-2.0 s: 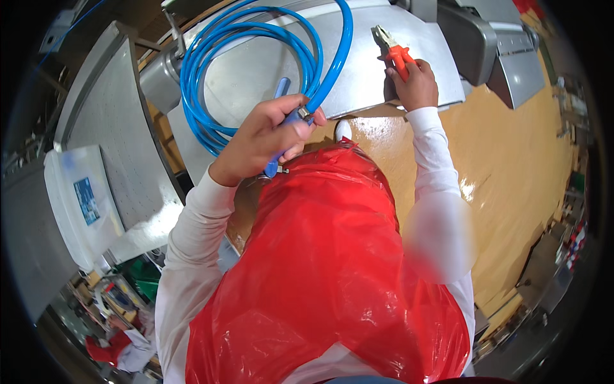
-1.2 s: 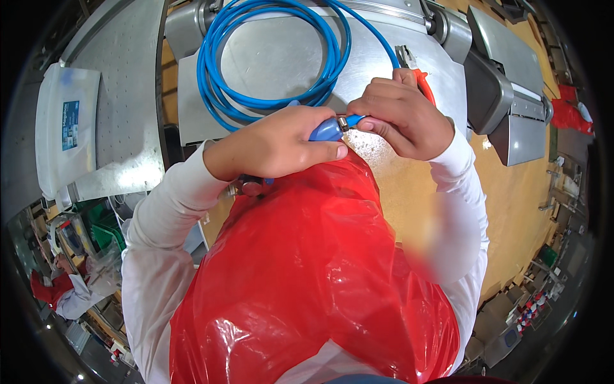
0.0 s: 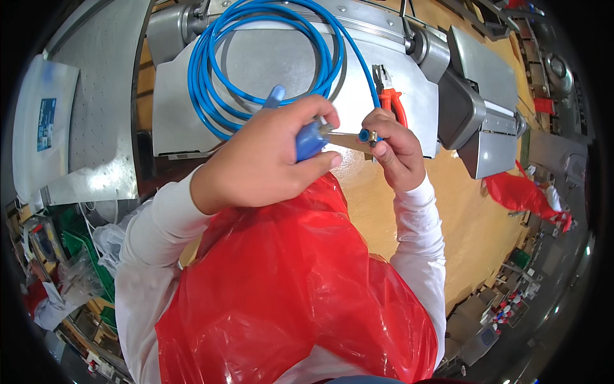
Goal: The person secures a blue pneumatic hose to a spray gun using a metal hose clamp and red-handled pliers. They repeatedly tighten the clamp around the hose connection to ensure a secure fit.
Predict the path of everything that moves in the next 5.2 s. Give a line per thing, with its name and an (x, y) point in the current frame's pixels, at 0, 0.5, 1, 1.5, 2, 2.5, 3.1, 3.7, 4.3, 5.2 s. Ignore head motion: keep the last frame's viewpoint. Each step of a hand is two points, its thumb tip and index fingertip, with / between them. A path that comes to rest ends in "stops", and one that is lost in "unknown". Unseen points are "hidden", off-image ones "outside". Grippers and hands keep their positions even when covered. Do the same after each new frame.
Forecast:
blue spray gun with metal needles: (283, 152) (300, 172) (302, 179) (301, 177) (302, 174) (301, 176) (295, 177) (285, 178) (281, 181) (239, 162)
metal hose clamp: (372, 138) (395, 178) (410, 191) (418, 189) (415, 186) (413, 188) (411, 189) (388, 181) (373, 178) (360, 177)
left hand: (330, 163)/(330, 133) (370, 189)/(383, 163) (383, 206)/(395, 175) (385, 203)/(404, 167) (388, 200)/(400, 166) (388, 204)/(399, 171) (369, 199)/(367, 175) (352, 200)/(349, 172) (350, 195)/(342, 170) (326, 190)/(323, 166)
right hand: (371, 148)/(359, 138) (392, 184)/(362, 168) (404, 198)/(372, 181) (411, 196)/(379, 183) (409, 194)/(378, 179) (408, 196)/(377, 181) (408, 195)/(380, 181) (387, 187)/(377, 166) (370, 186)/(368, 164) (353, 191)/(355, 161)

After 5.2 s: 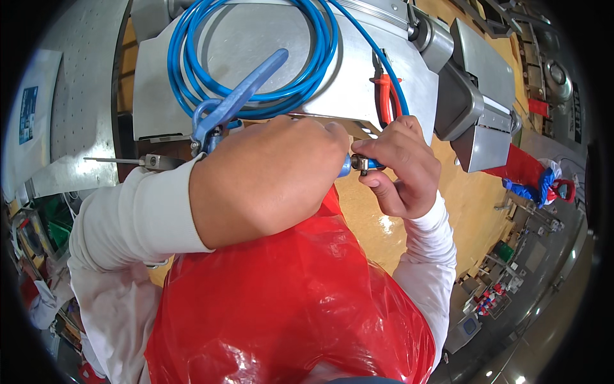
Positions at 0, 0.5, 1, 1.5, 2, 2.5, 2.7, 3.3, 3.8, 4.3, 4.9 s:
blue spray gun with metal needles: (225, 144) (233, 134) (215, 101) (220, 74) (209, 79) (290, 98) (295, 103) (290, 101) (240, 91) (171, 69) (120, 43)
coiled blue pneumatic hose: (322, 53) (331, 47) (355, 50) (380, 54) (377, 47) (378, 43) (380, 44) (369, 45) (367, 40) (365, 33) (384, 33)
metal hose clamp: (362, 164) (368, 154) (347, 137) (361, 128) (360, 121) (370, 125) (371, 127) (359, 129) (393, 134) (390, 145) (383, 97)
left hand: (322, 177)/(320, 150) (323, 167)/(323, 139) (305, 146)/(316, 112) (313, 135)/(326, 102) (314, 129)/(322, 97) (358, 139)/(370, 113) (356, 138)/(375, 116) (342, 139)/(362, 119) (335, 151)/(346, 116) (302, 149)/(293, 108) (310, 71)/(300, 54)
right hand: (353, 180)/(357, 146) (355, 158)/(367, 133) (346, 147)/(351, 121) (361, 128)/(369, 108) (361, 126)/(371, 104) (370, 132)/(389, 117) (372, 140)/(391, 127) (371, 147)/(384, 145) (378, 149)/(381, 124) (377, 143)/(393, 133) (390, 122)/(381, 124)

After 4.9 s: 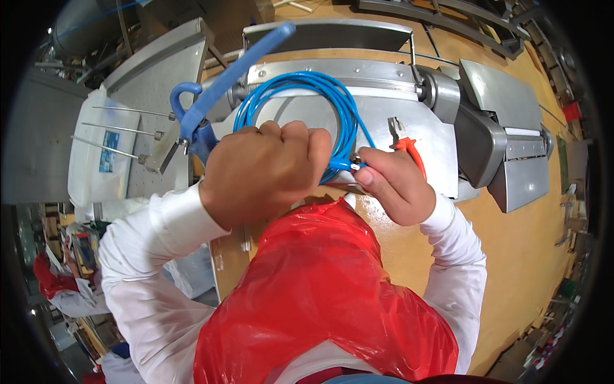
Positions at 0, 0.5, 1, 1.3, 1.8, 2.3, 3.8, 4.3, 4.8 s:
blue spray gun with metal needles: (204, 139) (233, 94) (338, 39) (268, 70) outside (263, 61) (271, 92) (288, 151) (295, 169)
coiled blue pneumatic hose: (347, 120) (367, 113) (363, 150) (372, 117) (378, 94) (357, 106) (355, 110) (345, 119) (344, 126)
metal hose clamp: (356, 163) hidden hidden hidden (375, 128) (371, 141) (342, 134) (341, 150) (363, 169)
left hand: (310, 155)/(297, 147) (329, 121)/(333, 118) (338, 95)/(295, 35) (200, 77)/(289, 48) (110, 49)/outside (228, 45)/(256, 12) (292, 94)/(295, 110) (283, 133)/(313, 142) (339, 191)/(341, 164)
right hand: (358, 179)/(363, 183) (354, 161)/(350, 152) (369, 134)/(375, 115) (343, 145)/(347, 130) (348, 135)/(357, 112) (346, 138)/(364, 128) (328, 146)/(342, 128) (346, 144)/(355, 146) (364, 157)/(372, 162)

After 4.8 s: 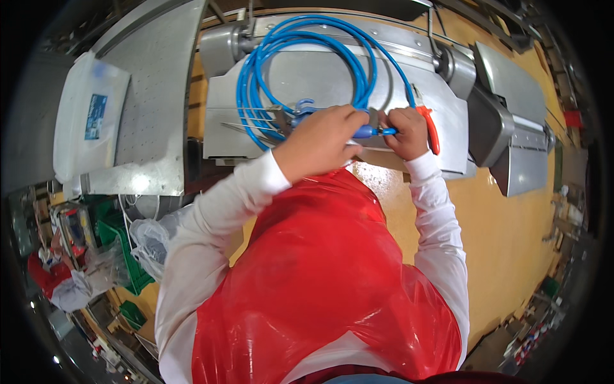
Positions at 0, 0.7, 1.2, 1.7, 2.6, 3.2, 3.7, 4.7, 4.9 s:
blue spray gun with metal needles: (312, 125) (348, 150) (358, 154) (360, 150) (356, 149) (366, 152) stops
coiled blue pneumatic hose: (363, 84) (372, 107) (377, 107) (378, 107) (373, 103) (371, 103) stops
metal hose clamp: (380, 132) (381, 141) (389, 134) (389, 134) (384, 131) (394, 134) (392, 140) stops
red-handled pliers: (424, 115) (424, 115) (424, 115) (424, 115) (420, 114) (423, 185) (420, 178) (425, 167) (426, 166)
left hand: (359, 151)/(363, 123) (382, 154)/(390, 128) (388, 133)/(387, 141) (389, 122)/(381, 144) (385, 122)/(386, 136) (393, 123)/(395, 143) (391, 128)/(394, 146) stops
right hand: (381, 119)/(390, 126) (387, 152)/(390, 133) (391, 149)/(398, 135) (396, 145)/(397, 135) (417, 137)/(427, 131) (412, 229)/(413, 202) (417, 225)/(422, 200) (427, 210)/(434, 200) (428, 210)/(435, 199)

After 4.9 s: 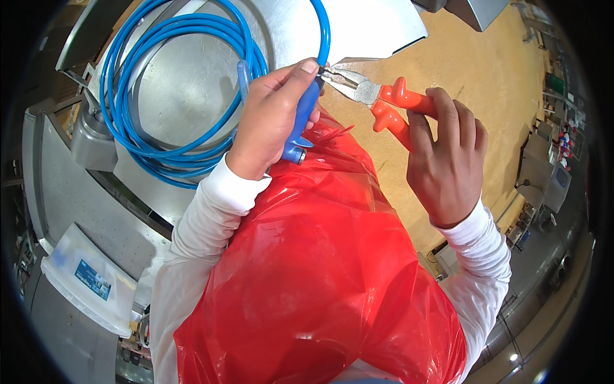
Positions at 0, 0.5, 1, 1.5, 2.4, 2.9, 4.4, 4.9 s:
red-handled pliers: (388, 101) (386, 96) (388, 101) (399, 112) (390, 95) (385, 95) (389, 85) (389, 90)
left hand: (309, 64)/(324, 72) (308, 63)/(324, 69) (312, 65)/(324, 78) (310, 65)/(327, 71) (308, 63)/(323, 75) (307, 63)/(323, 73) (301, 55)/(318, 67) (302, 55)/(317, 61)
right hand: (418, 133)/(419, 116) (423, 126)/(424, 109) (416, 139)/(418, 126) (446, 159)/(415, 132) (417, 125)/(421, 104) (414, 128)/(417, 109) (429, 117)/(425, 92) (424, 127)/(423, 109)

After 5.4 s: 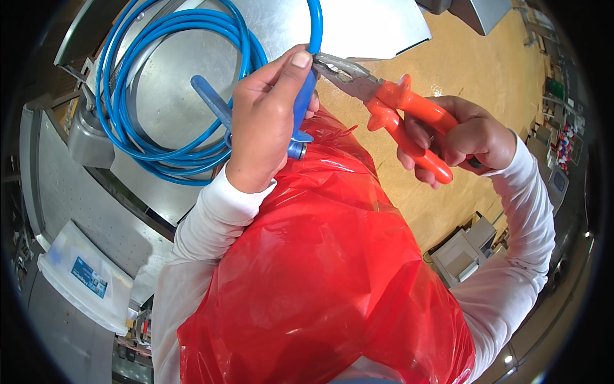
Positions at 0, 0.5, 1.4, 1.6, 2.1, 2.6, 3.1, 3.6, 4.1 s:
blue spray gun with metal needles: (298, 112) (297, 109) (294, 111) (292, 108) (293, 107) (277, 119) (274, 127) (288, 109) (301, 98)
coiled blue pneumatic hose: (252, 58) (249, 54) (248, 56) (249, 55) (248, 54) (240, 42) (280, 40) (295, 22) (260, 50)
metal hose clamp: (314, 60) (313, 55) (310, 56) (306, 54) (305, 55) (292, 67) (277, 86) (286, 66) (316, 59)
red-handled pliers: (388, 100) (410, 83) (391, 88) (387, 91) (389, 95) (422, 97) (350, 2) outside (397, 122)
left hand: (304, 55)/(315, 52) (299, 51)/(314, 53) (298, 51)/(311, 49) (293, 48)/(306, 44) (295, 52)/(302, 46) (282, 73)/(300, 55) (266, 82)/(302, 87) (271, 62)/(301, 74) (318, 65)/(333, 50)
right hand: (449, 157)/(426, 149) (450, 117)/(440, 90) (441, 124)/(430, 101) (433, 146)/(419, 115) (452, 155)/(425, 146) (446, 171)/(409, 124) (317, 41)/(307, 50) (320, 28)/(307, 27) (392, 151)/(385, 130)

